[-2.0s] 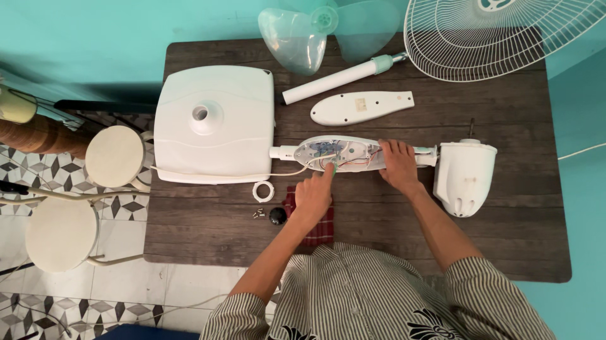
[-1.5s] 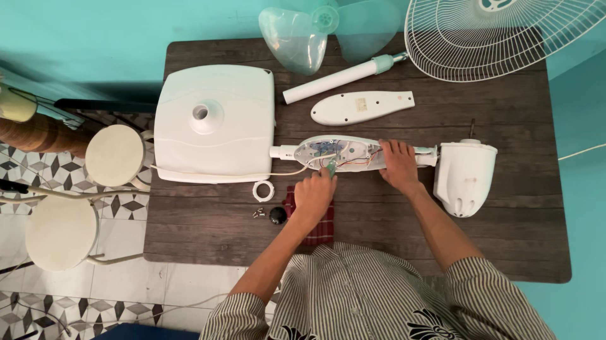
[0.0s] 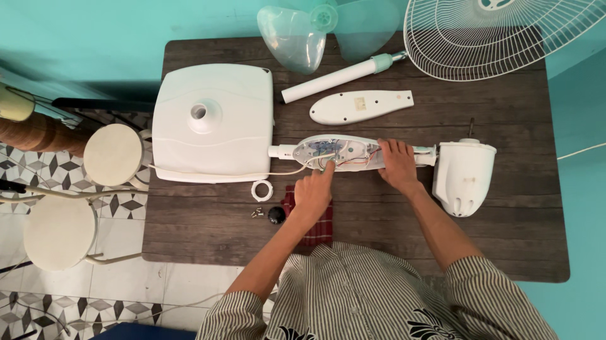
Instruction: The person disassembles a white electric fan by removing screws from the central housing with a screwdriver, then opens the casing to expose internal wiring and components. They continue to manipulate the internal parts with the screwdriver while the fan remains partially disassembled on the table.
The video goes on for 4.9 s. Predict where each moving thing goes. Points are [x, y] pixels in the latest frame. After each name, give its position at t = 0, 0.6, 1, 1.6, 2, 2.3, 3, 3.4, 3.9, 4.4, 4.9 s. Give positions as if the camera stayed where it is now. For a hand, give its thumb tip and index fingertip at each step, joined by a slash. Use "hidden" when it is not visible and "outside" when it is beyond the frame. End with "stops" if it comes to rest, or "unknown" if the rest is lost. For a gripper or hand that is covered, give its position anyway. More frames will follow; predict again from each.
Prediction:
left hand: [326, 184]/[329, 163] [340, 172]/[322, 172] [328, 183]/[327, 168] [339, 175]/[327, 164] [329, 181]/[326, 170] [336, 180]/[325, 172] [330, 186]/[328, 166] [335, 179]/[324, 172] [338, 175]/[321, 166] [336, 180]/[324, 175] [337, 175]/[323, 181]

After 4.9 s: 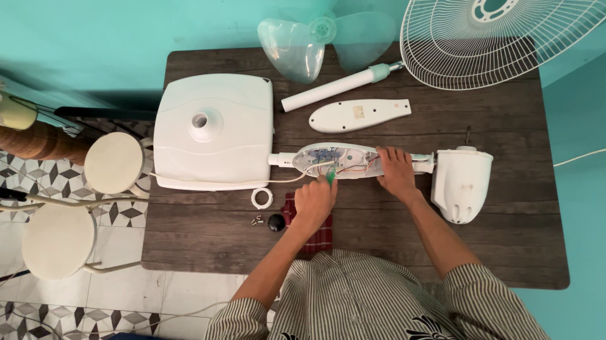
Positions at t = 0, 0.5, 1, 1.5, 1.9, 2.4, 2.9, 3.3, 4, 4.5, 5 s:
left hand: [336, 182]/[322, 188] [334, 182]/[321, 190] [334, 181]/[321, 187] [334, 182]/[321, 187] [336, 182]/[322, 188] [337, 182]/[323, 185] [337, 178]/[324, 175] [330, 190]/[324, 169] [336, 178]/[323, 171] [332, 188]/[321, 172] [336, 179]/[322, 188]

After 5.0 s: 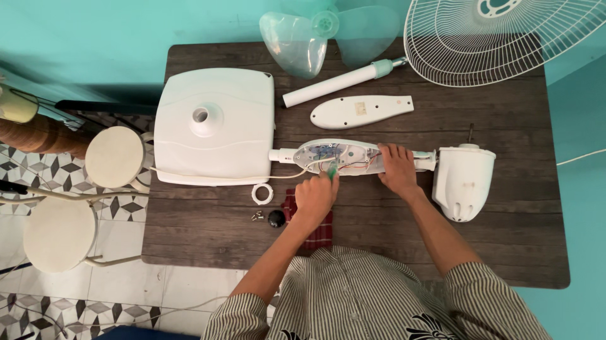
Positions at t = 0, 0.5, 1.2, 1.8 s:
left hand: [337, 176]/[324, 185] [333, 189]/[324, 169] [335, 177]/[322, 186] [333, 177]/[320, 187]

